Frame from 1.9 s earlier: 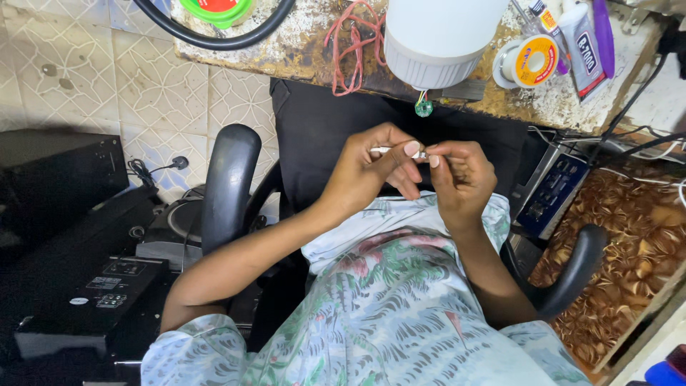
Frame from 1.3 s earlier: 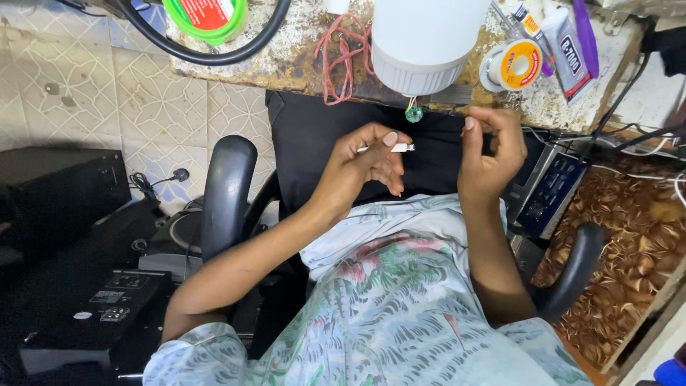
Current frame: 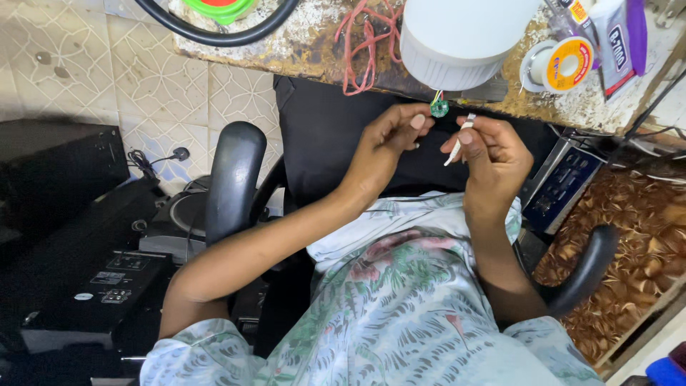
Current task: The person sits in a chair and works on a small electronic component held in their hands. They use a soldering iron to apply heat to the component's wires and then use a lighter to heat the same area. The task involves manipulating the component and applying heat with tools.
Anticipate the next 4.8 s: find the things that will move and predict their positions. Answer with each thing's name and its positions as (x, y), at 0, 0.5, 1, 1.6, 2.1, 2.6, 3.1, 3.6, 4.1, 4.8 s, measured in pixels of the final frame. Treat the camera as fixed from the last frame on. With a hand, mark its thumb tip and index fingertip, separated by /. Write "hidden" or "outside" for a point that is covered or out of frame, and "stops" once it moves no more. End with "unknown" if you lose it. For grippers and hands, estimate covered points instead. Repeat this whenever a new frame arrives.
short white cable with USB plug: (460, 140) (445, 142) (448, 140) (444, 141) (440, 140) (438, 141) (436, 130) (437, 138) (442, 138) (445, 136)
left hand: (422, 122)/(432, 111) (426, 112)/(436, 112) (429, 111)/(440, 113) (426, 111)/(439, 117) (427, 117)/(437, 117) (441, 117)/(444, 118) (433, 114)/(436, 117) (434, 114)/(437, 116) (438, 121)/(446, 118) (443, 127)/(452, 112)
right hand: (464, 130)/(461, 120) (447, 130)/(460, 123) (451, 126)/(462, 124) (446, 127)/(456, 126) (442, 125)/(452, 124) (442, 132)/(441, 139) (435, 135)/(435, 157) (437, 134)/(434, 159) (441, 132)/(433, 151) (444, 130)/(441, 147)

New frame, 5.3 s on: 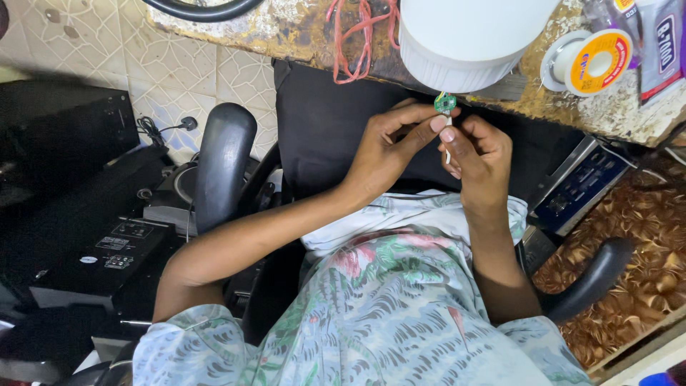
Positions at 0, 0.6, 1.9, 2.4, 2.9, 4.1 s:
small gray metal blade: (514, 69) (514, 69) (475, 124) (465, 108) (455, 110) hidden
left hand: (444, 121)/(454, 109) (446, 111)/(452, 114) (448, 111)/(455, 114) (444, 107)/(449, 113) stops
right hand: (445, 127)/(442, 145) (445, 132)/(446, 147) (475, 131)/(486, 133) (477, 112)/(477, 111) (472, 110)/(456, 109) (466, 112)/(449, 108)

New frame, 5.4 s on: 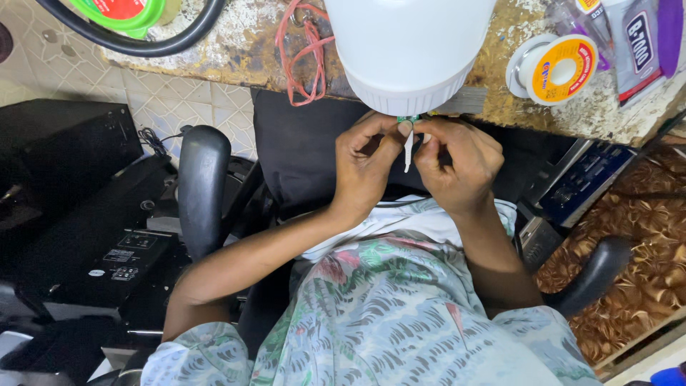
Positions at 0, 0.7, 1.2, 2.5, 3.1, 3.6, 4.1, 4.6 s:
short white cable with USB plug: (408, 148) (410, 148) (407, 146) (409, 156) (388, 142) (354, 135) stops
small gray metal blade: hidden hidden hidden (432, 133) (440, 133) (410, 139) hidden hidden
left hand: (407, 123)/(411, 132) (405, 127)/(415, 130) (397, 140)/(413, 128) (415, 142)/(422, 133) (393, 143)/(405, 140) (393, 119)/(398, 126) stops
right hand: (430, 129)/(413, 125) (432, 132)/(408, 128) (433, 133)/(407, 126) (443, 140)/(433, 121) (456, 141)/(446, 124) (424, 135)/(417, 128) (424, 128)/(412, 126) (421, 127)/(407, 124)

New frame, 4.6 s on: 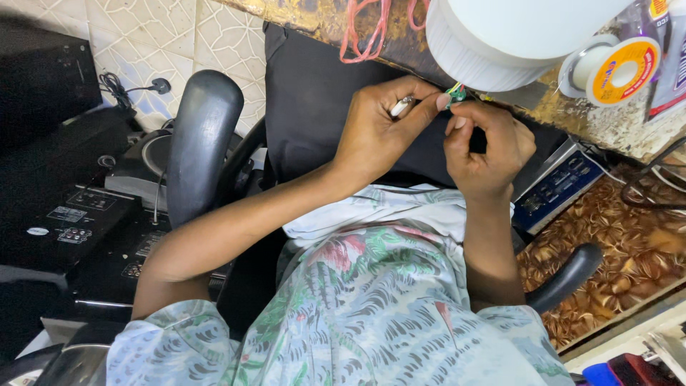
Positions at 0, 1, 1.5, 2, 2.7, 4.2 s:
right hand: (468, 110)/(452, 105) (466, 110)/(453, 105) (463, 110)/(452, 105) (469, 117)/(459, 109) (472, 119)/(473, 109) (467, 111)/(457, 106)

